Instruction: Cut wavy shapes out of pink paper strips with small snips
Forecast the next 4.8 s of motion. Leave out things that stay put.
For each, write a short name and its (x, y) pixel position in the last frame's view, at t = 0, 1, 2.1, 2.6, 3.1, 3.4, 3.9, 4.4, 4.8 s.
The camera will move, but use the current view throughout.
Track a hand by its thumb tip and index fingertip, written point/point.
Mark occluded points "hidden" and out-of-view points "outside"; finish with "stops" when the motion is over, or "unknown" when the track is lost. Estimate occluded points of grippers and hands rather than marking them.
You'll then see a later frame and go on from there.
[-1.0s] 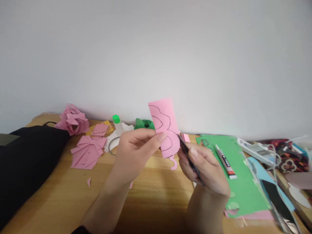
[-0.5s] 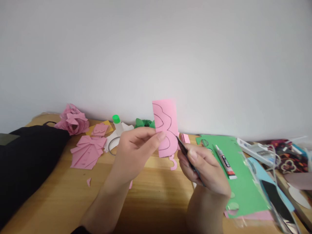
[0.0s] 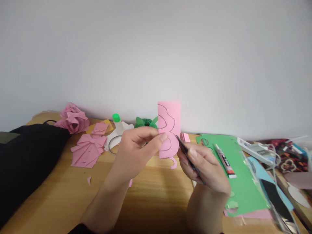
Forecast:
pink paper strip with wavy drawn lines: (169, 129) (170, 130) (171, 132) (173, 133) (173, 134) (173, 135) (174, 137) (173, 138) (165, 127)
left hand: (165, 135)/(162, 150) (165, 136)/(163, 147) (166, 135)/(162, 150) (167, 141)/(162, 153) (166, 137)/(165, 153) (166, 137)/(166, 153) (167, 140)/(164, 155) (166, 141)/(163, 156) (158, 130)/(158, 140)

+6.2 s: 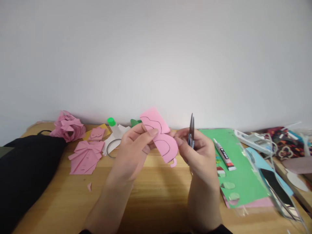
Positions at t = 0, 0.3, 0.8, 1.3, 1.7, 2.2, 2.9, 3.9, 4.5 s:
pink paper strip with wavy drawn lines: (159, 135) (152, 129) (159, 132) (164, 133) (166, 137) (166, 138) (149, 133) (152, 198) (152, 197)
small blue snips with black blades: (192, 138) (184, 149) (181, 161) (179, 159) (182, 166) (185, 170) (164, 163) (166, 190) (166, 190)
plain folded pink paper strip: hidden hidden hidden hidden hidden hidden (178, 151) (158, 135) (183, 136)
left hand: (159, 128)/(160, 132) (149, 121)/(153, 126) (157, 124)/(160, 132) (163, 131)/(165, 135) (163, 136)/(164, 154) (157, 133)/(157, 152) (145, 134)/(143, 147) (152, 191)/(146, 200) (165, 173)/(162, 179)
right hand: (174, 138)/(175, 140) (185, 146)/(173, 158) (179, 136)/(174, 168) (173, 134)/(163, 160) (175, 137)/(167, 163) (178, 133)/(175, 165) (159, 144)/(149, 165) (157, 141)/(159, 136) (185, 137)/(187, 134)

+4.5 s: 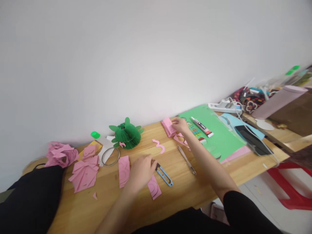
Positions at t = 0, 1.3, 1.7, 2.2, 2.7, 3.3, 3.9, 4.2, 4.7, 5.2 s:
pink paper strip with wavy drawn lines: (153, 186) (153, 186) (153, 186) (153, 186) (153, 186) (153, 181) (152, 183) (140, 175) (124, 145) (115, 130)
small blue snips with black blades: (163, 174) (163, 174) (163, 174) (163, 174) (163, 174) (167, 169) (168, 180) (172, 173) (162, 140) (159, 116)
glue tube: (203, 127) (176, 119) (166, 125) stops
left hand: (155, 160)/(155, 166) (171, 140)/(170, 134) (170, 140)/(170, 134) (163, 143)/(165, 141) (139, 164)/(143, 164) (149, 182)/(148, 171) (149, 176)/(145, 162) (145, 175)/(141, 174) (123, 142)/(130, 149) (116, 127)/(122, 130)
right hand: (169, 125)/(170, 122) (175, 122)/(176, 119) (164, 127)/(166, 124) (165, 127)/(166, 124) (171, 138)/(171, 137) (171, 176)/(166, 171) (156, 183)/(167, 185) (151, 183)/(164, 179) (143, 146)/(147, 147) (156, 115)/(150, 123)

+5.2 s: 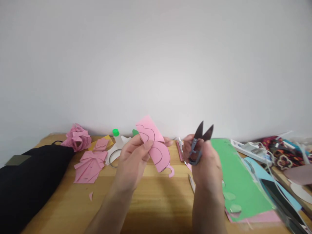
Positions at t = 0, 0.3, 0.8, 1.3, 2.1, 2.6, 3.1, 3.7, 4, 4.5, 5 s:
pink paper strip with wavy drawn lines: (155, 143) (151, 144) (160, 146) (166, 149) (162, 145) stops
small blue snips with black blades: (198, 144) (178, 159) (177, 172) (177, 170) (171, 163) (170, 163) (170, 163) (169, 161) (169, 161) (171, 163) (172, 165)
left hand: (153, 139)/(159, 144) (148, 140)/(157, 139) (150, 142)/(156, 153) (162, 148)/(157, 165) (158, 143)/(163, 158) (158, 143)/(163, 159) (157, 143)/(161, 159) (156, 142)/(164, 160) (156, 142)/(162, 159) (155, 143)/(154, 161) (156, 144)/(151, 163)
right hand: (194, 140)/(182, 145) (182, 152)/(167, 172) (173, 150)/(167, 168) (173, 144)/(173, 171) (165, 147)/(164, 165) (165, 148)/(165, 166) (167, 149)/(166, 167) (167, 150)/(165, 166) (167, 150)/(165, 167) (168, 150)/(165, 168) (169, 149)/(169, 169)

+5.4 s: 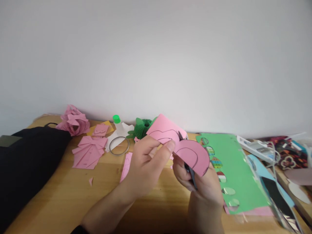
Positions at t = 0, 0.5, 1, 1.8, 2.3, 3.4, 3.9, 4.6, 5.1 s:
pink paper strip with wavy drawn lines: (177, 143) (176, 142) (176, 142) (178, 146) (177, 147) (172, 148) (168, 151) (167, 154) (164, 155)
small blue snips with black blades: (190, 170) (190, 171) (192, 178) (186, 144) (185, 145) (187, 159) (185, 161) stops
left hand: (170, 141)/(166, 161) (170, 140)/(172, 157) (168, 138)/(163, 159) (172, 142)/(174, 160) (171, 141)/(177, 156) (170, 138)/(172, 155) (167, 139)/(168, 155) (167, 141)/(166, 157) (166, 140)/(160, 160)
right hand: (183, 149)/(188, 176) (182, 152)/(187, 175) (182, 151)/(191, 178) (189, 149)/(185, 170) (192, 148)/(187, 169) (189, 151)/(188, 173) (187, 151)/(188, 174) (186, 152)/(189, 174) (186, 153)/(189, 177)

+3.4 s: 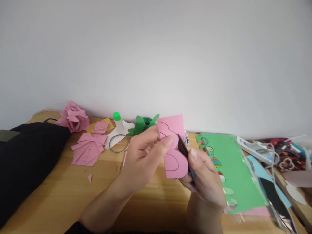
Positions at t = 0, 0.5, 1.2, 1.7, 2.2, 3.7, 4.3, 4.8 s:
pink paper strip with wavy drawn lines: (173, 147) (169, 150) (167, 152) (164, 154) (166, 154) (167, 157) (168, 159) (172, 160)
left hand: (171, 136)/(172, 153) (168, 137)/(168, 153) (168, 139)/(166, 156) (167, 138)/(160, 158) (168, 141)/(165, 158) (171, 143)/(167, 161) (166, 138)/(165, 158) (169, 140)/(172, 161)

